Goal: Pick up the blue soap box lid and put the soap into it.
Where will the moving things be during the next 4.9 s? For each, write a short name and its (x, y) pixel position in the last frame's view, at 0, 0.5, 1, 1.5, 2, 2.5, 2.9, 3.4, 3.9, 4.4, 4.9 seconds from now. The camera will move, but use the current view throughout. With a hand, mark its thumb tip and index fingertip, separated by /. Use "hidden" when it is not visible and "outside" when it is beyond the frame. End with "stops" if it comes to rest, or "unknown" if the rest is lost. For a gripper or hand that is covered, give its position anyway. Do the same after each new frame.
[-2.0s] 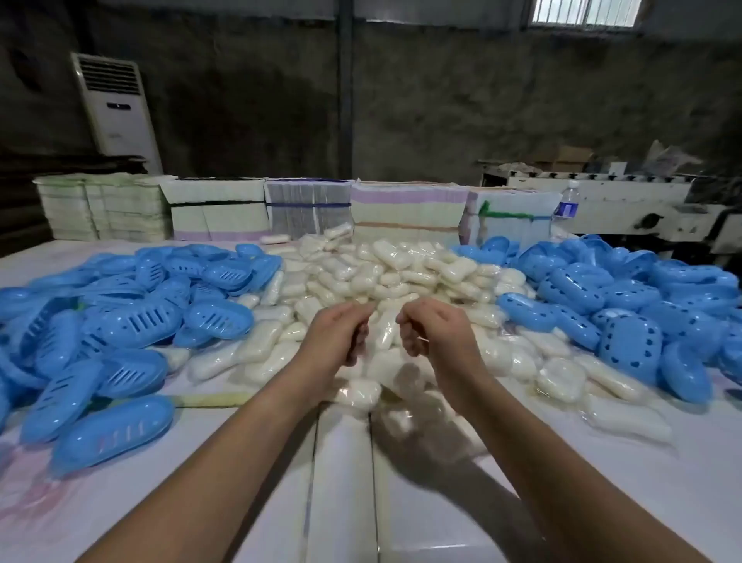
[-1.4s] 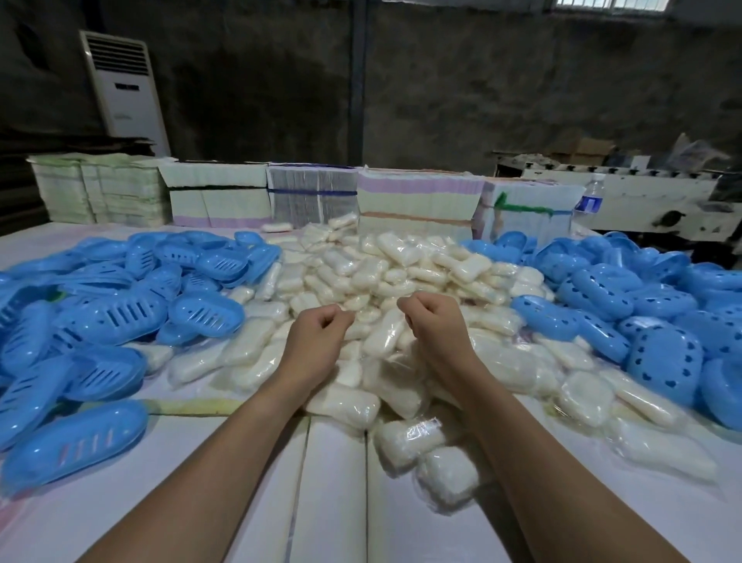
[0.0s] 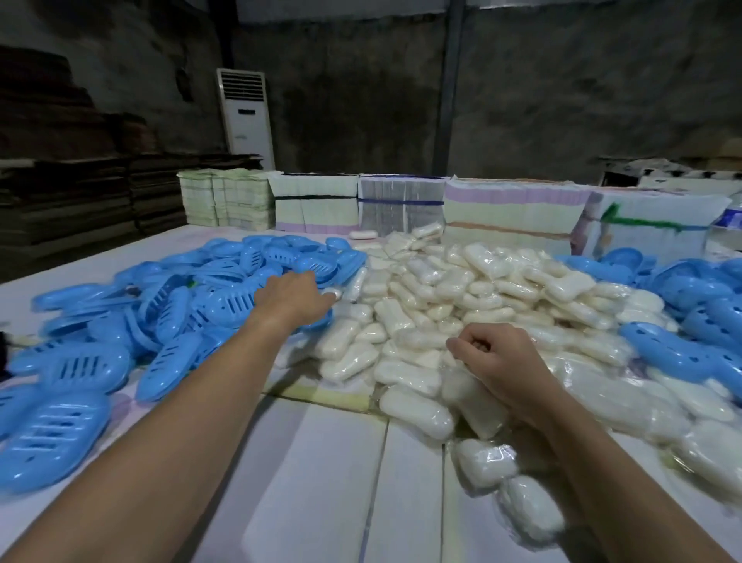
blue slotted soap box lid: (313, 316) (328, 304) (458, 343) (453, 357) (474, 357) (468, 357) (468, 356) (461, 357) (468, 366) (472, 371) (475, 369)
wrapped white soap bar: hidden hidden hidden hidden (617, 340) (528, 351) (538, 347) (471, 355) (465, 363) stops
blue perforated soap box bottom cover: (663, 351) (663, 351) (663, 351) (663, 351) (663, 351) (663, 351) (663, 351) (663, 351) (663, 351) (647, 334) (642, 322)
left hand: (329, 295)/(310, 297) (343, 299)/(341, 307) (427, 363)/(429, 368) (452, 391)/(453, 371) (469, 382)/(481, 381) (470, 393)/(466, 339) (467, 394)/(459, 337) (464, 393)/(451, 338) (465, 399)/(461, 354) (459, 400)/(460, 358) (459, 401)/(457, 334)
right hand: (451, 342)/(468, 363) (451, 341)/(465, 362) (505, 309)/(512, 329) (574, 357)/(581, 340) (585, 338)/(596, 340) (496, 349)/(496, 337) (504, 352)/(500, 333) (482, 348)/(476, 321) (479, 366)/(477, 349) (622, 335)/(638, 306) (621, 336)/(651, 311)

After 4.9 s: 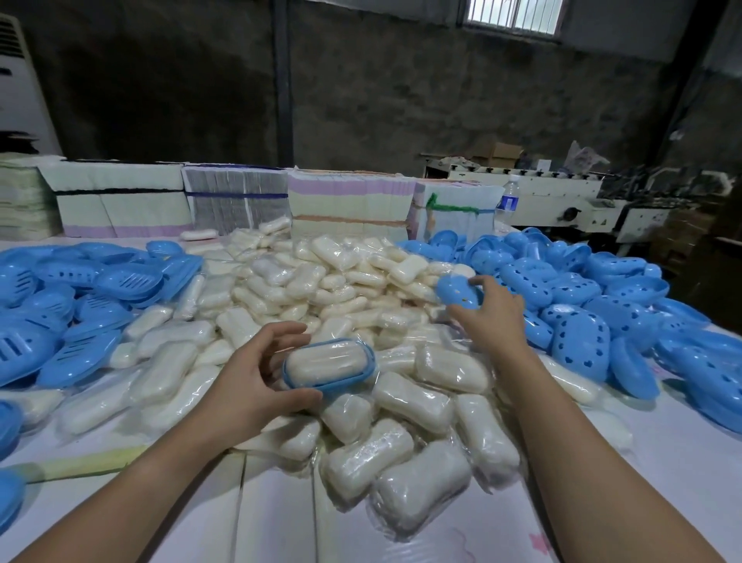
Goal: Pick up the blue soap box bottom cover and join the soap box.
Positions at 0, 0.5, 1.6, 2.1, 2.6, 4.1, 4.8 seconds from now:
blue slotted soap box lid: (329, 373) (322, 369) (330, 353) (311, 335) (313, 340) (332, 349) (486, 345)
blue perforated soap box bottom cover: (463, 293) (333, 346) (324, 337) (307, 321) (307, 327) (326, 335) (494, 332)
left hand: (320, 408)/(311, 335) (319, 392)/(298, 322) (316, 345)/(306, 313) (308, 329)/(314, 311) (311, 337)/(320, 317) (315, 366)/(309, 325) (318, 385)/(326, 351)
right hand: (450, 307)/(467, 282) (352, 370)/(332, 325) (336, 359)/(321, 315) (324, 323)/(310, 301) (323, 321)/(308, 304) (341, 360)/(332, 318) (475, 352)/(481, 307)

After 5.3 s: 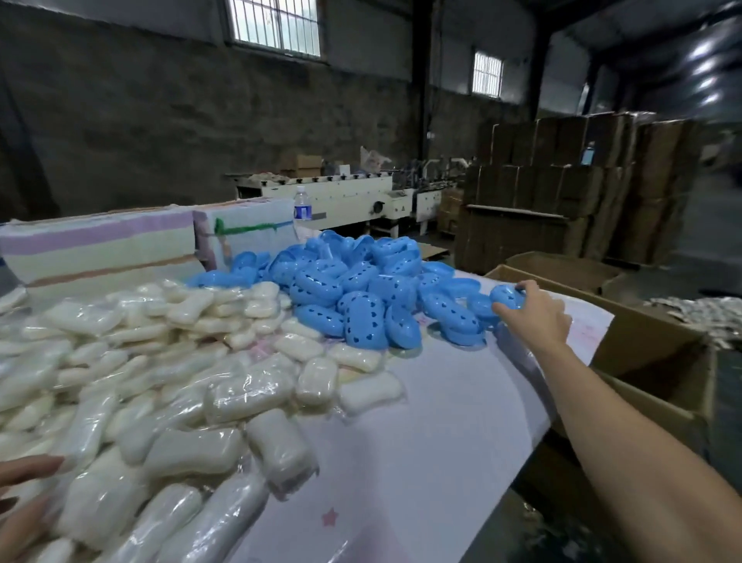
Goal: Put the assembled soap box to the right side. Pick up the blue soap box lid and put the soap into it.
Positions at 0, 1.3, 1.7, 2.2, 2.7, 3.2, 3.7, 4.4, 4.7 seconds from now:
blue slotted soap box lid: outside outside outside outside outside outside outside (30, 482) (25, 481)

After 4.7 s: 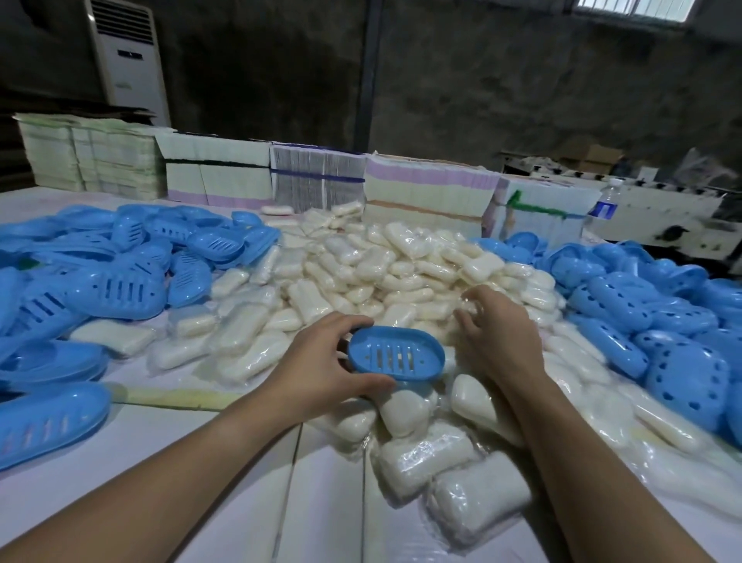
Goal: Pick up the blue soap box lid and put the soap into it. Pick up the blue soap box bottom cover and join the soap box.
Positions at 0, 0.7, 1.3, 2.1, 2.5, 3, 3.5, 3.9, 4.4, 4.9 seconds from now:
blue slotted soap box lid: (395, 353) (371, 341) (374, 343) (375, 352) (382, 352) (386, 353) (386, 350) (370, 354) (377, 346) (384, 332)
wrapped white soap bar: (470, 309) (399, 331) (382, 339) (378, 343) (380, 346) (380, 347) (381, 347) hidden hidden hidden
blue perforated soap box bottom cover: (609, 345) (609, 345) (609, 345) (609, 345) (605, 334) (603, 328) (470, 301) (389, 332) (380, 330) (379, 319)
left hand: (392, 383)/(377, 319) (381, 371)/(356, 312) (381, 370)/(356, 307) (379, 371)/(361, 311) (379, 375)/(363, 312) (376, 377)/(367, 318) (380, 378)/(369, 317) (378, 369)/(368, 318) (356, 343)/(362, 308) (360, 328)/(383, 313)
right hand: (460, 305)/(466, 295) (427, 302)/(422, 311) (410, 345)/(403, 310) (409, 356)/(401, 329) (592, 337)/(607, 308) (584, 333)/(603, 323) (435, 332)/(435, 286) (391, 364)/(377, 316) (388, 364)/(378, 304) (397, 336)/(395, 300)

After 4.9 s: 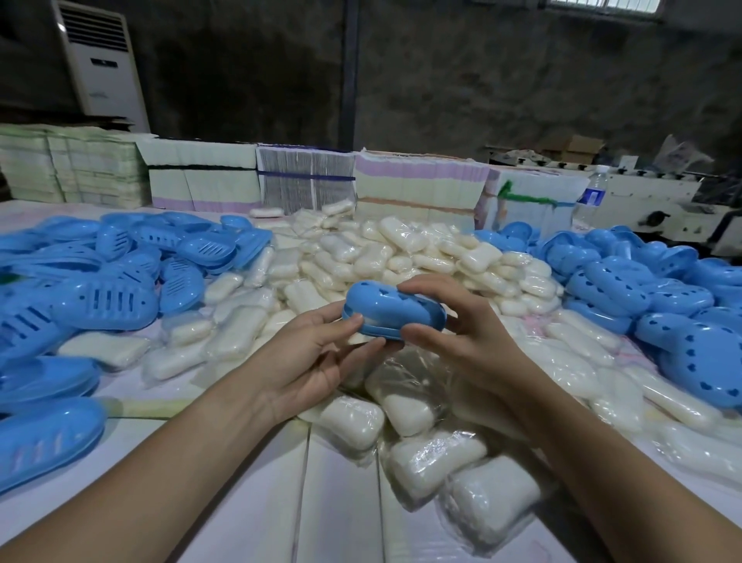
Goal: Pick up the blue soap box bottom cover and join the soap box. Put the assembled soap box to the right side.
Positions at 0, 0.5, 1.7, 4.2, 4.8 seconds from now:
left hand: (365, 323)/(386, 307) (365, 319)/(389, 310) (364, 301)/(386, 297) unknown
right hand: (403, 330)/(399, 293) (407, 324)/(396, 287) (393, 327)/(376, 291) unknown

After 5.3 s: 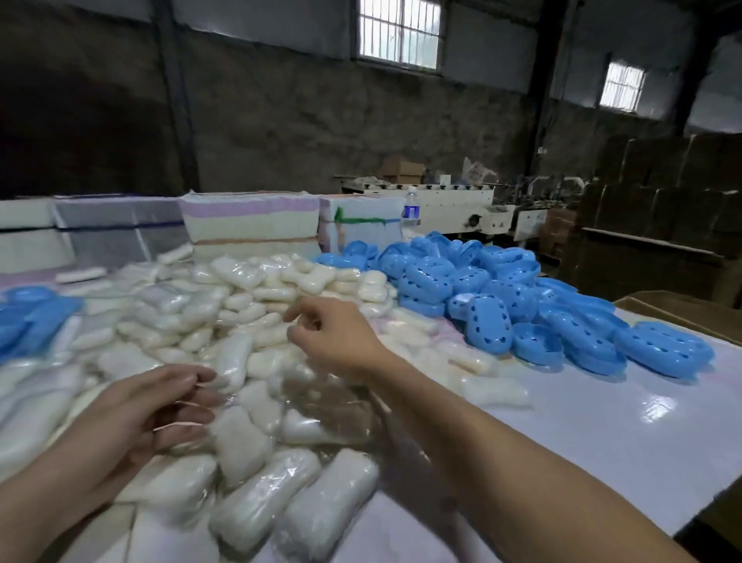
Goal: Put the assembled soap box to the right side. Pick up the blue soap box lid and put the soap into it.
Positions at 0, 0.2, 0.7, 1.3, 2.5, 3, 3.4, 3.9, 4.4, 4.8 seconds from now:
blue slotted soap box lid: outside outside outside hidden (223, 402) (218, 399) stops
wrapped white soap bar: hidden hidden hidden hidden hidden (303, 346) (292, 320) (226, 384) (215, 392) (217, 390)

